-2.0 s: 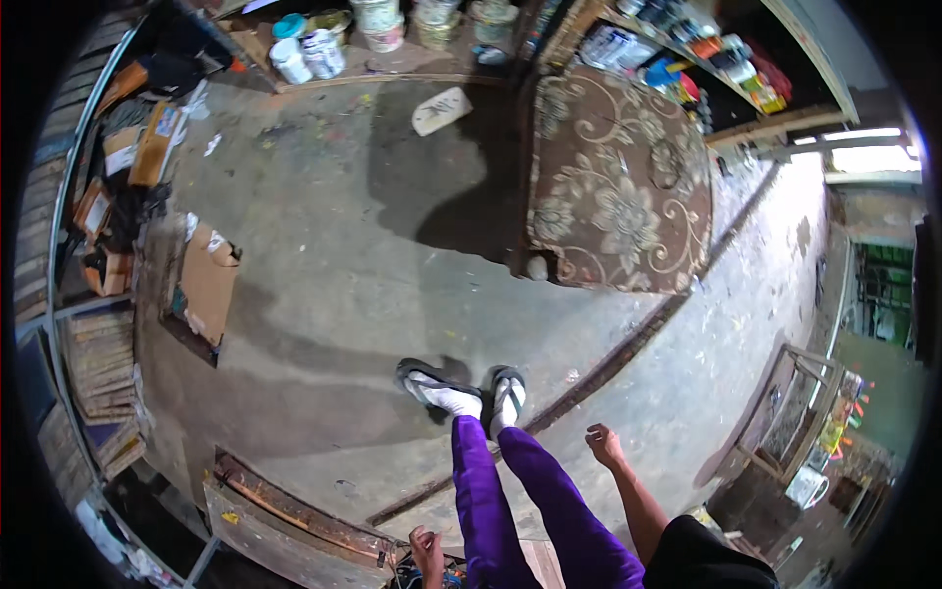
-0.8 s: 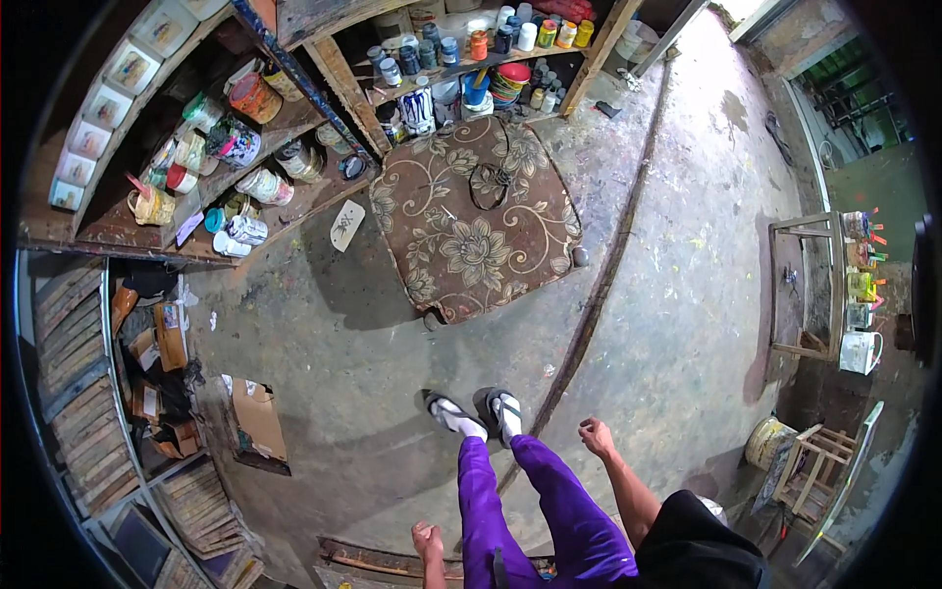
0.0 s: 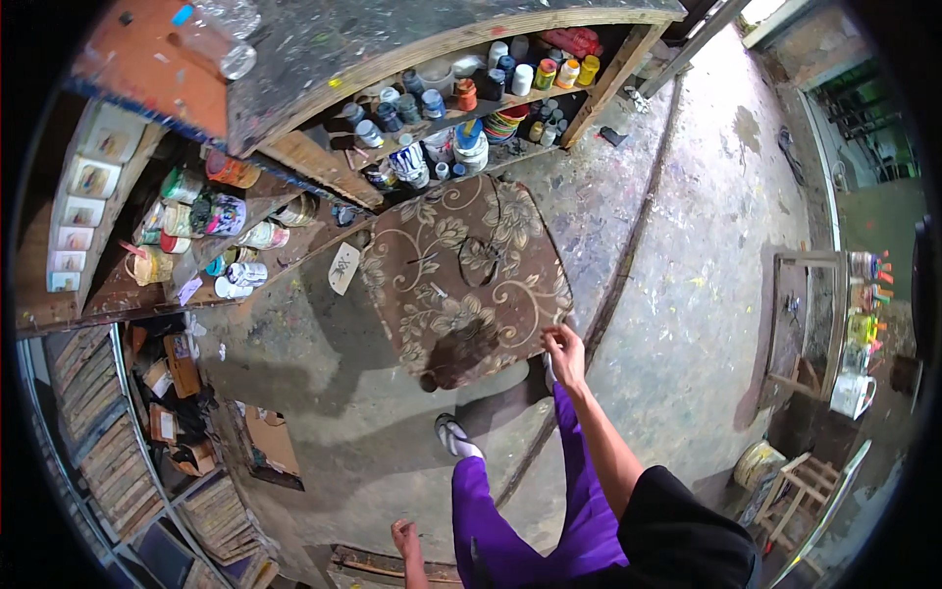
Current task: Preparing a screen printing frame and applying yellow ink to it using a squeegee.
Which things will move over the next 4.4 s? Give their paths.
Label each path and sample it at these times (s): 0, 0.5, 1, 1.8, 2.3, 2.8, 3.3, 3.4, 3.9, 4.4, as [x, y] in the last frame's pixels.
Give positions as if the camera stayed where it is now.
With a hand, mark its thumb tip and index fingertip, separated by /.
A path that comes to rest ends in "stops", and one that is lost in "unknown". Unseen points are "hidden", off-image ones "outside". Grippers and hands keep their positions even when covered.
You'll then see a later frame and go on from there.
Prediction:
red plastic bowl: [514, 112] [514, 112] [514, 112] [510, 119] [573, 165] [761, 407] [795, 479] [786, 459] [851, 456] [854, 465]
left hand: [412, 523]/[402, 518] [503, 484]/[488, 477] [522, 498]/[515, 495] [551, 509]/[545, 506] [544, 499]/[536, 495] [673, 414]/[677, 378] [761, 468]/[781, 417] [754, 451]/[768, 400] [851, 427]/[839, 417] [855, 437]/[846, 443]
right hand: [546, 333]/[544, 332] [540, 179]/[540, 179] [519, 118]/[519, 121] [522, 112]/[523, 107] [594, 197]/[595, 190] [723, 442]/[739, 439] [763, 513]/[772, 501] [766, 509]/[773, 498] [809, 501]/[811, 499] [809, 498]/[808, 500]

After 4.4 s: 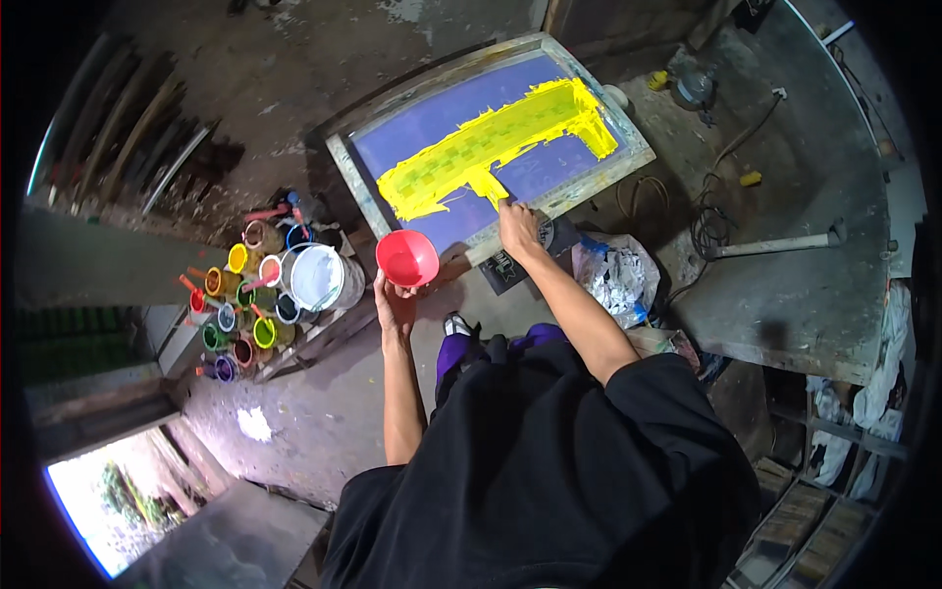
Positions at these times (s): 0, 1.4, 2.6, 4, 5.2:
red plastic bowl: [406, 259] [363, 252] [377, 255] [527, 187] [525, 186]
yellow ink-covered spatula: [490, 187] [609, 152] [598, 133] [591, 132] [574, 119]
left hand: [374, 272]/[393, 260] [335, 275]/[346, 265] [349, 282]/[355, 270] [508, 194]/[500, 185] [415, 97]/[403, 86]
right hand: [504, 216]/[506, 204] [635, 184]/[632, 182] [625, 160]/[618, 154] [605, 159]/[605, 153] [573, 146]/[575, 148]

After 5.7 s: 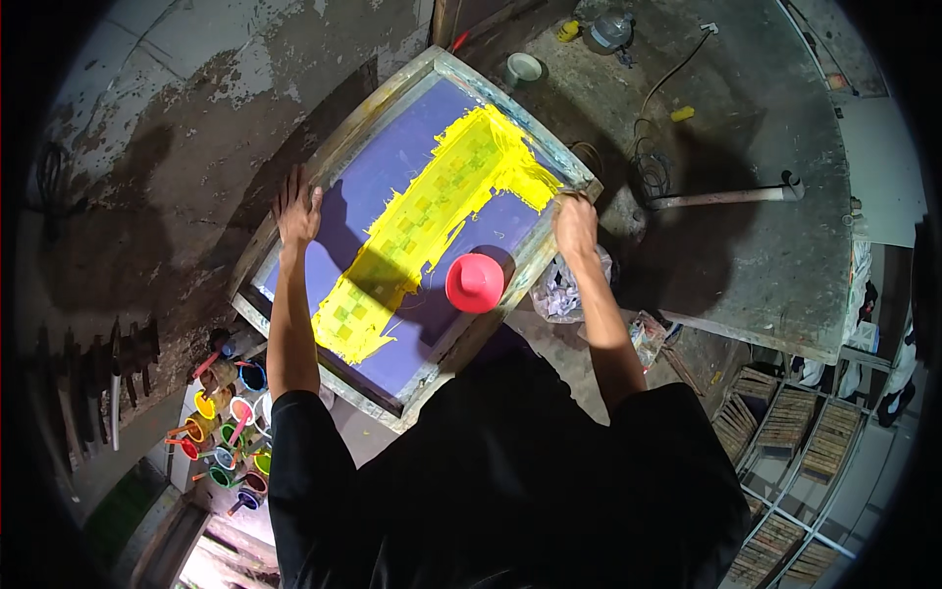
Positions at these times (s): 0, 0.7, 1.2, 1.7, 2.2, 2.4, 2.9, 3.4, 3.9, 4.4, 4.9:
red plastic bowl: [474, 283] [474, 283] [474, 283] [474, 283] [474, 283] [474, 283] [474, 283] [483, 273] [456, 263] [450, 263] [455, 281]
yellow ink-covered spatula: [537, 180] [540, 153] [526, 142] [533, 141] [534, 166] [536, 185] [527, 267] [523, 250] [519, 258] [520, 265] [522, 275]
left hand: [319, 188]/[300, 166] [312, 187]/[294, 169] [306, 190]/[293, 172] [311, 190]/[294, 172] [314, 206]/[294, 188] [317, 191]/[297, 171] [471, 315]/[454, 249] [489, 307]/[469, 248] [479, 289]/[430, 246] [475, 288]/[426, 253] [471, 304]/[440, 273]
right hand: [560, 208]/[560, 203] [576, 183]/[573, 177] [560, 165]/[556, 162] [571, 170]/[565, 159] [572, 186]/[569, 182] [585, 207]/[577, 206] [573, 251]/[566, 250] [571, 243]/[564, 241] [573, 255]/[570, 254] [577, 268]/[573, 267] [581, 272]/[575, 271]

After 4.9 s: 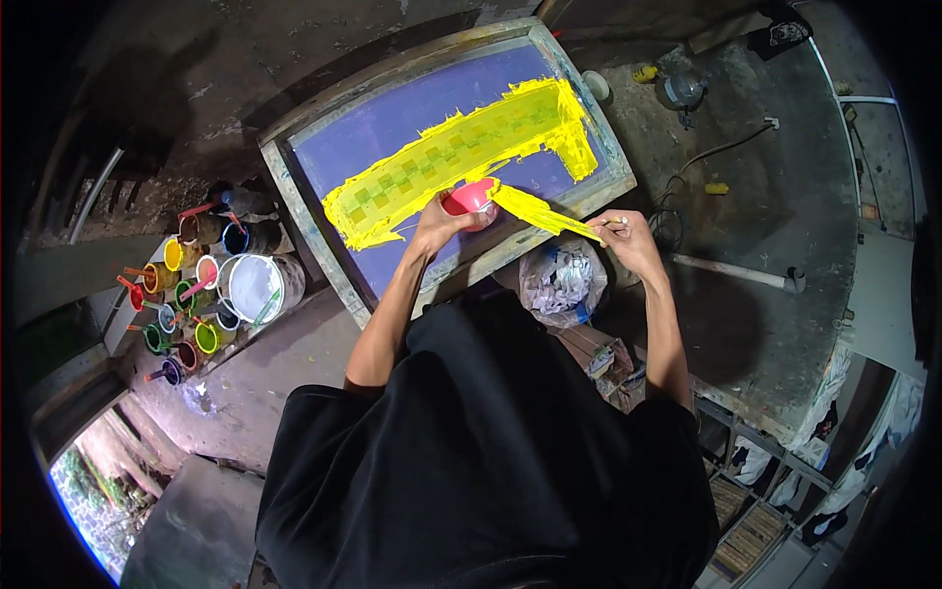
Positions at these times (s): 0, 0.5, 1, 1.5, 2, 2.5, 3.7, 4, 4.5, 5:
red plastic bowl: [473, 203] [471, 211] [474, 215] [475, 220] [480, 221] [494, 231] stops
yellow ink-covered spatula: [540, 214] [543, 222] [548, 222] [529, 222] [546, 230] [537, 168] [541, 108] stops
left hand: [484, 220]/[462, 190] [485, 236]/[453, 197] [490, 238]/[464, 201] [486, 242]/[459, 204] [490, 232]/[469, 207] [504, 258]/[466, 201] [341, 253]/[305, 241] [342, 252]/[305, 239] [343, 258]/[308, 242] [338, 263]/[309, 242]
right hand: [594, 230]/[589, 228] [604, 219]/[600, 217] [610, 219]/[607, 215] [593, 231]/[586, 221] [625, 236]/[604, 222] [590, 183]/[582, 169] [560, 145]/[561, 122] [561, 149]/[564, 127] [561, 141]/[564, 126] [558, 142]/[560, 125]

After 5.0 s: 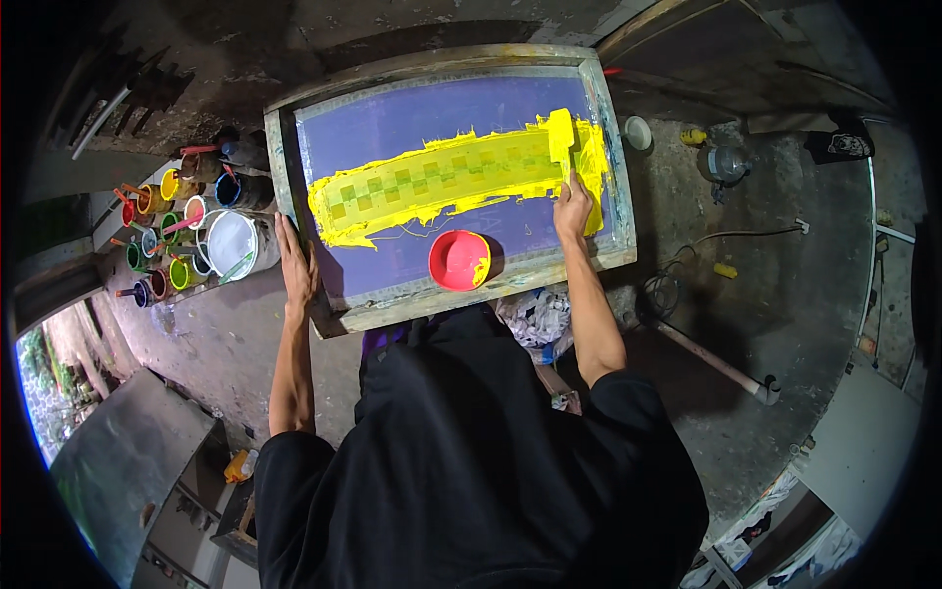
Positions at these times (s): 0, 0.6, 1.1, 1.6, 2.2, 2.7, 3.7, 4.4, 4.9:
yellow ink-covered spatula: [562, 143] [520, 141] [474, 147] [432, 155] [397, 157] [370, 175] [452, 127] [369, 178] [397, 180]
right hand: [567, 183]/[575, 167] [536, 187]/[540, 170] [504, 189]/[502, 170] [473, 189]/[467, 171] [451, 187]/[434, 166] [424, 204]/[406, 179] [491, 157]/[489, 138] [415, 197]/[404, 181] [442, 176]/[434, 164]

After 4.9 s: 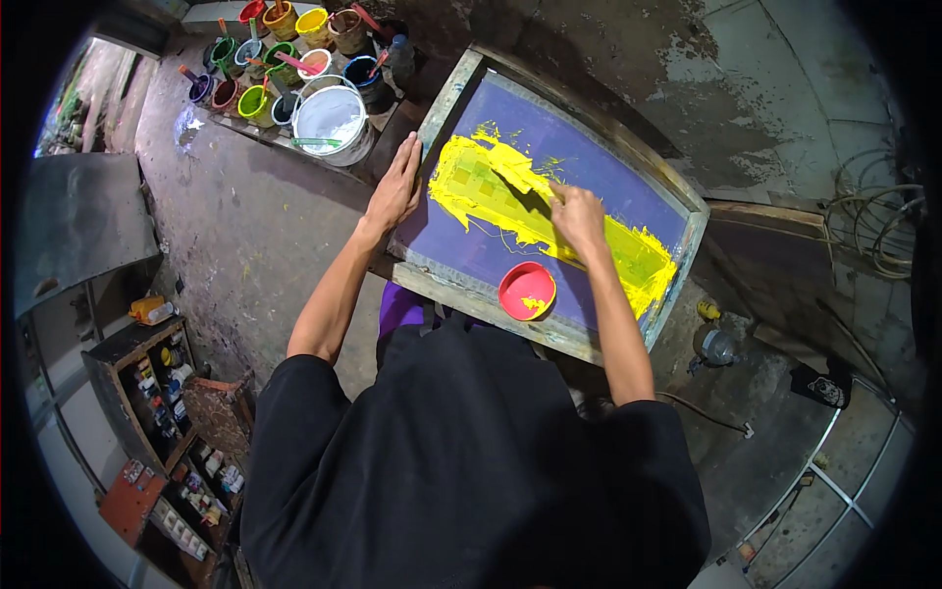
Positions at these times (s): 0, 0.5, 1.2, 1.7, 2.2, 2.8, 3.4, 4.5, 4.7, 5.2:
yellow ink-covered spatula: [518, 172] [507, 162] [494, 151] [493, 158] [483, 161] [474, 158] [496, 186] [492, 164] [486, 169] [483, 167]
right hand: [556, 198]/[555, 184] [548, 172]/[544, 165] [529, 157]/[524, 146] [531, 170]/[529, 159] [523, 175]/[521, 165] [512, 177]/[512, 165] [524, 212]/[527, 198] [528, 175]/[525, 162] [525, 180]/[523, 167] [521, 185]/[519, 172]

